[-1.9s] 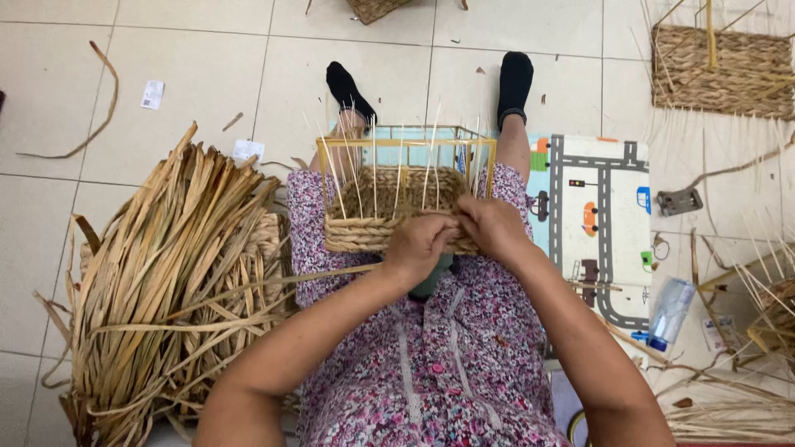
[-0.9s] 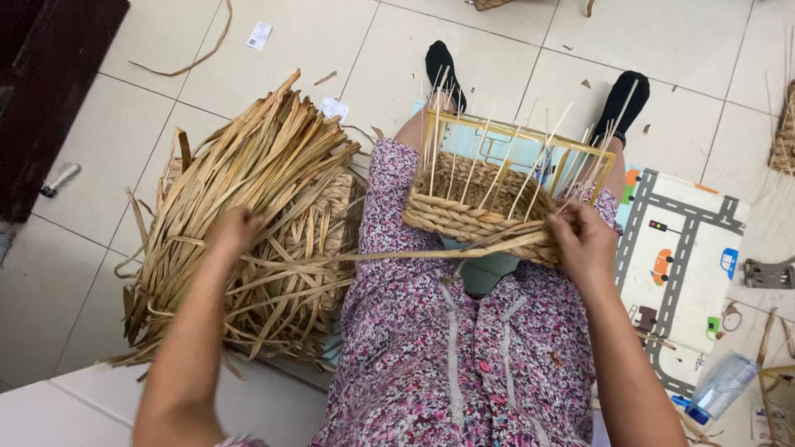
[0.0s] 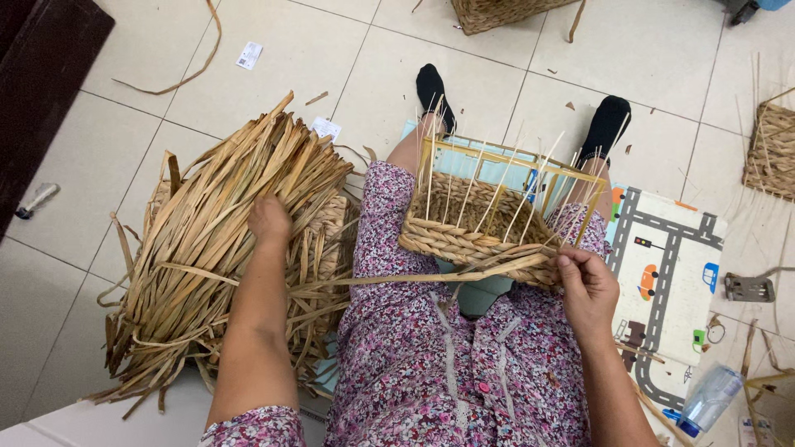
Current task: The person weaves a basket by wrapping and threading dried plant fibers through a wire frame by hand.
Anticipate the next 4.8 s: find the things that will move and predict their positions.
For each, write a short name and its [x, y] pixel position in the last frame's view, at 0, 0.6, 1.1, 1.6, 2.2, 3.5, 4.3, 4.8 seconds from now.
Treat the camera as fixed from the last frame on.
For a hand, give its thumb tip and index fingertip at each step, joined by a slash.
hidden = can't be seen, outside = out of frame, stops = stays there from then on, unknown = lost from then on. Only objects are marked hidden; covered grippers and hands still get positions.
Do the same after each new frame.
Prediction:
partly woven basket on yellow wire frame: [497, 216] [494, 209] [494, 209] [488, 201] [481, 204] stops
long dried fiber strand: hidden [363, 221] [413, 215] [392, 271] [385, 252] [381, 233] [401, 140] [389, 233]
long dried fiber strand: [397, 278] [379, 278] [379, 278] [345, 285] [353, 277] [360, 253] [342, 292] [477, 256]
left hand: [278, 201]/[274, 206] [371, 219]/[365, 220] [455, 251]/[458, 202] [522, 248]/[525, 240] [521, 248]/[514, 252] [505, 231]/[502, 219] [522, 253]/[517, 259] [482, 230]/[486, 225]
right hand: [564, 259]/[561, 252] [524, 238]/[531, 206] [572, 229]/[569, 214] [547, 247]/[545, 241] [530, 246]/[531, 239] [514, 227]/[520, 224] [518, 232]/[521, 230] [515, 228]/[513, 225]

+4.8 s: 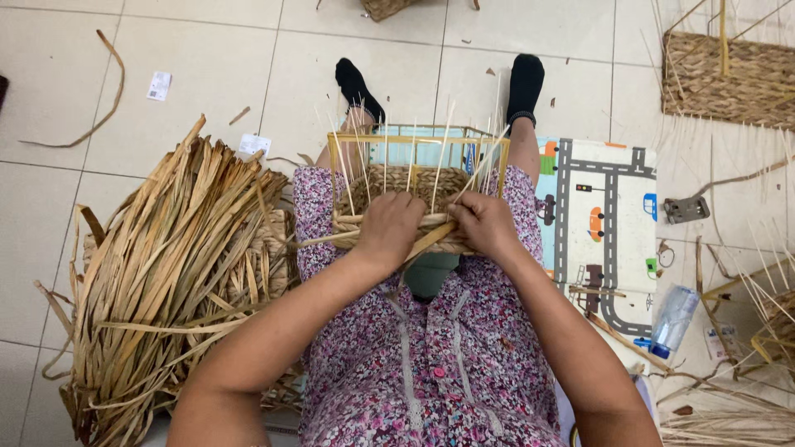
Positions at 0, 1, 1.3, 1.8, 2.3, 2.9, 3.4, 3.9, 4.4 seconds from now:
long dried fiber strand: [325, 240] [320, 228] [321, 206] [331, 212] [311, 243] [305, 249] [311, 246] [311, 245] [305, 260]
long dried fiber strand: [422, 242] [319, 248] [323, 251] [407, 252] [418, 238] [315, 216] [349, 139] [393, 107] [376, 153]
left hand: [416, 217]/[419, 211] [405, 215]/[414, 208] [429, 223]/[425, 221] [420, 197]/[428, 213] [410, 220]/[412, 217] [396, 216]/[390, 208] [422, 217]/[420, 211] [422, 214]/[424, 206] [411, 198]/[415, 195]
right hand: [450, 208]/[448, 204] [453, 203]/[458, 202] [431, 220]/[436, 215] [449, 227]/[451, 220] [435, 215]/[430, 208] [423, 214]/[430, 206] [430, 208]/[432, 199] [431, 204]/[434, 194] [425, 218]/[425, 218]

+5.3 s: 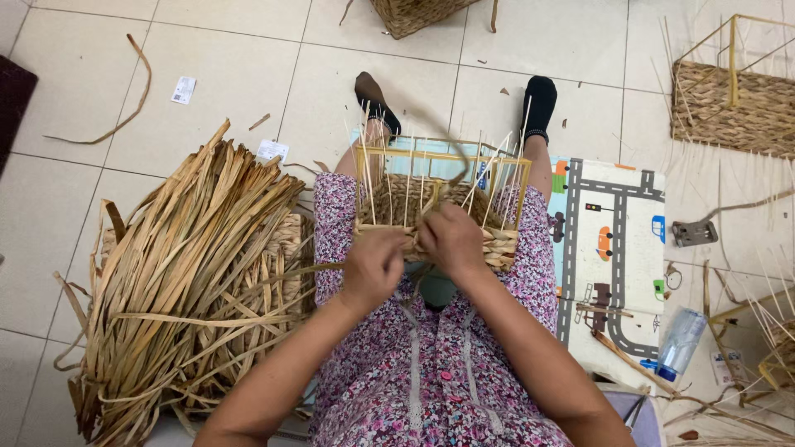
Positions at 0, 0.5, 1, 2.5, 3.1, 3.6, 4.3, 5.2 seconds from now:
long dried fiber strand: [317, 267] [335, 261] [369, 244] [352, 187] [306, 229] [314, 213] [303, 248] [345, 199]
long dried fiber strand: [435, 127] [339, 197] [332, 212] [323, 268] [306, 212] [321, 193] [312, 218] [308, 219]
left hand: [397, 253]/[405, 242] [307, 203]/[308, 200] [380, 253]/[375, 248] [419, 231]/[424, 236] [382, 231]/[390, 218] [408, 231]/[396, 224] [391, 220]/[390, 216] [389, 237]/[386, 227]
right hand: [415, 222]/[423, 221] [403, 253]/[396, 234] [447, 214]/[444, 217] [424, 221]/[429, 216] [426, 219]/[421, 213] [404, 223]/[413, 225] [408, 227]/[405, 222] [397, 220]/[398, 218]

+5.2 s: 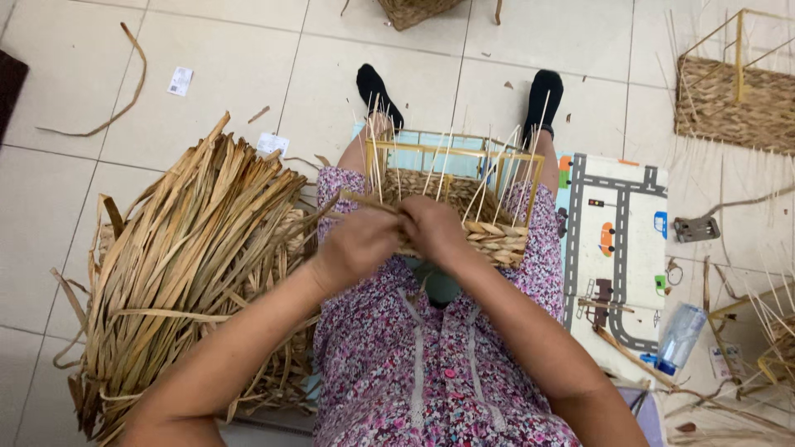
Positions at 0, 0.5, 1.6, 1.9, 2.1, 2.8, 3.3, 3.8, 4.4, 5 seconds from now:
long dried fiber strand: [348, 197] [344, 215] [314, 256] [285, 255] [354, 209] [293, 206] [351, 208] [267, 206] [342, 79] [400, 151]
long dried fiber strand: [311, 219] [301, 272] [392, 236] [376, 218] hidden hidden hidden hidden [349, 235] [334, 241]
left hand: [393, 237]/[389, 227] [386, 217]/[390, 224] [379, 248]/[370, 230] [364, 211]/[360, 212] [361, 203]/[354, 196] [367, 206]/[382, 223] [351, 205]/[353, 203] [352, 212]/[342, 203] [366, 174]/[370, 172] [330, 190]/[331, 187]
right hand: [400, 219]/[401, 217] [410, 212]/[413, 212] [398, 209]/[394, 204] [396, 208]/[411, 206] [378, 219]/[386, 215] [388, 221]/[387, 215] [388, 210]/[386, 203] [368, 209]/[375, 206] [374, 211]/[381, 214] [373, 217]/[376, 214]

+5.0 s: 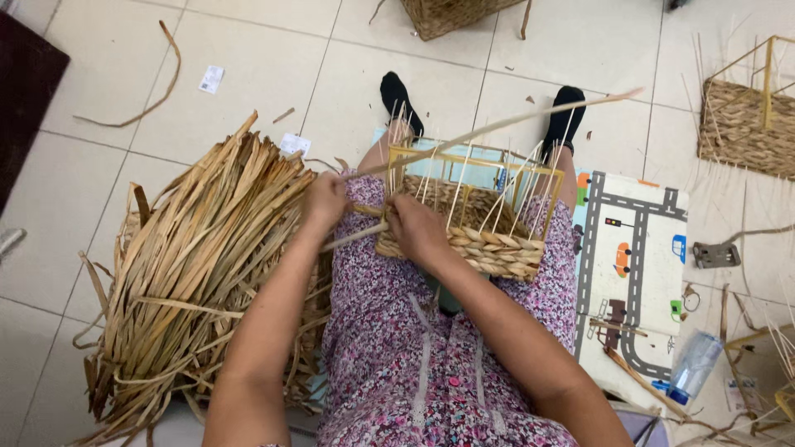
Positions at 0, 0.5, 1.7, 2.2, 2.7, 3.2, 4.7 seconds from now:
long dried fiber strand: [416, 155] [268, 196] [391, 133] [391, 128] [416, 267] [518, 217] [481, 236]
long dried fiber strand: [348, 238] [335, 244] [478, 361] [527, 341] [399, 242] [431, 295] [462, 322]
left hand: [346, 190]/[347, 188] [250, 186]/[259, 178] [385, 200]/[385, 198] [389, 201]/[401, 201] [397, 212]/[399, 208] [396, 207]/[397, 203] [413, 219]/[412, 219]
right hand: [386, 218]/[389, 216] [386, 215]/[388, 204] [396, 254]/[387, 248] [391, 212]/[385, 199] [433, 300]/[418, 261] [419, 211]/[413, 222] [504, 264]/[486, 244]

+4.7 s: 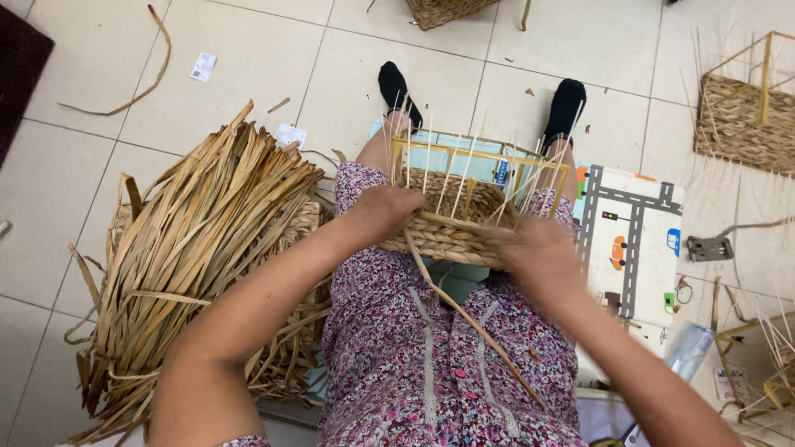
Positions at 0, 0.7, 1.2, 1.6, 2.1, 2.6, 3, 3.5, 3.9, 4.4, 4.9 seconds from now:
long dried fiber strand: [484, 230] [446, 176] [486, 292] [480, 281] [574, 223] [537, 237] [468, 226] [458, 240] [459, 238] [462, 239] [558, 207]
long dried fiber strand: [466, 317] [421, 220] [442, 223] [457, 225] [470, 262] [483, 300] [505, 311] [526, 207] [522, 224] [568, 264] [478, 226]
left hand: [415, 212]/[414, 212] [413, 209]/[408, 205] [422, 215]/[419, 211] [430, 210]/[427, 203] [435, 214]/[431, 214] [439, 217]/[436, 213] [446, 207]/[444, 204] [447, 215]/[445, 211] [449, 218]/[449, 214] [456, 209]/[450, 202] [466, 214]/[462, 211]
right hand: [507, 258]/[489, 238] [423, 216]/[418, 216] [460, 216]/[449, 201] [482, 243]/[486, 241] [447, 216]/[446, 214] [458, 239]/[454, 223] [463, 238]/[478, 230] [460, 217]/[458, 212] [470, 242]/[468, 232] [467, 265]/[484, 238] [470, 233]/[482, 231]

